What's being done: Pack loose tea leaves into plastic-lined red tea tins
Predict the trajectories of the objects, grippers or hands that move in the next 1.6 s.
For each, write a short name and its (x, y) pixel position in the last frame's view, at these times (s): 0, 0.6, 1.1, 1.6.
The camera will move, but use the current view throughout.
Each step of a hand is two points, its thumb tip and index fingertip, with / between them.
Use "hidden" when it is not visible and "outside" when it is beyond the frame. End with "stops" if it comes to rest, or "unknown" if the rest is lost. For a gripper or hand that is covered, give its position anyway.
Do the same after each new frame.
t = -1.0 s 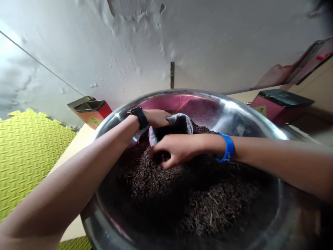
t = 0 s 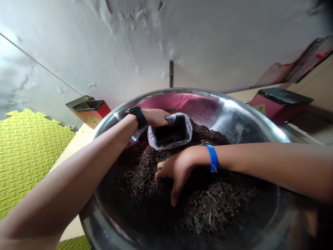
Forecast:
right hand: (177, 209)/(158, 183) (180, 209)/(170, 193) (179, 200)/(174, 187) (177, 195)/(172, 183)

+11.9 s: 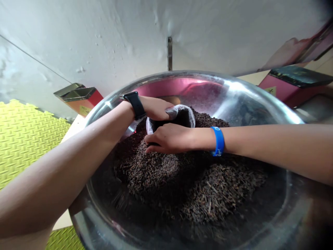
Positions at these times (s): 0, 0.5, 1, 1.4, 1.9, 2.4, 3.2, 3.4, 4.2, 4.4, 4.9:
plastic-lined red tea tin: hidden (169, 122) (168, 113) (167, 111) (167, 113) (167, 115) (167, 123) (168, 124) (160, 112) (158, 111) (161, 111)
right hand: (148, 152)/(153, 147) (153, 133)/(155, 130) (158, 123)/(157, 123) (154, 127)/(160, 125) (151, 135)/(156, 129) (151, 139)/(155, 132) (158, 147)/(158, 138) (160, 147)/(158, 138) (173, 161)/(175, 149) (179, 176)/(172, 156) (153, 166)/(147, 158)

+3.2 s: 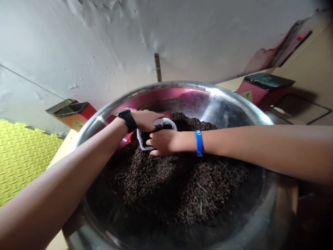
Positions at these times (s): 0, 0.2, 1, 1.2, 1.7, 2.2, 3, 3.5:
plastic-lined red tea tin: (158, 131) (159, 132) (151, 121) (150, 121) (152, 120) stops
left hand: (157, 128)/(167, 121) (157, 129)/(167, 119) (144, 107)/(143, 113) (144, 108)/(141, 113) (146, 108)/(142, 114) (150, 114)/(146, 116) (148, 109)/(145, 115) (147, 109)/(144, 115)
right hand: (151, 155)/(151, 146) (153, 154)/(151, 146) (166, 167)/(168, 155) (171, 181)/(166, 162) (144, 174)/(139, 167) (142, 128)/(141, 121) (140, 168)/(145, 165) (161, 222)/(141, 190)

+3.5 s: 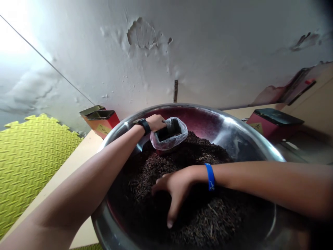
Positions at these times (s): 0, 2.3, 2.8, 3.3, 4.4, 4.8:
plastic-lined red tea tin: (169, 136) (169, 140) (169, 141) (170, 141) (171, 143) (171, 144)
left hand: (167, 125)/(162, 130) (171, 132)/(166, 134) unknown
right hand: (174, 232)/(152, 200) (170, 148)/(161, 144) (170, 150)/(163, 145) (173, 150)/(164, 146) (177, 157)/(168, 152) (178, 158)/(169, 153)

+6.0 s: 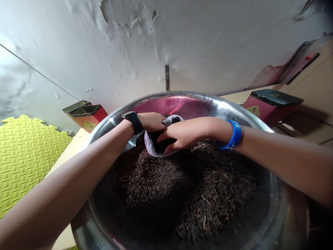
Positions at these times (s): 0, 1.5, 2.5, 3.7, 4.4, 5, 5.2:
left hand: (167, 128)/(164, 131) (168, 130)/(165, 132) (164, 126)/(163, 129) (166, 127)/(164, 130) (168, 131)/(168, 131) (170, 131)/(171, 131) (172, 131)/(173, 129)
right hand: (170, 154)/(162, 149) (171, 152)/(164, 148) (166, 150)/(156, 147) (163, 147)/(157, 149) (166, 153)/(162, 152) (175, 155)/(168, 152) (174, 153)/(167, 150)

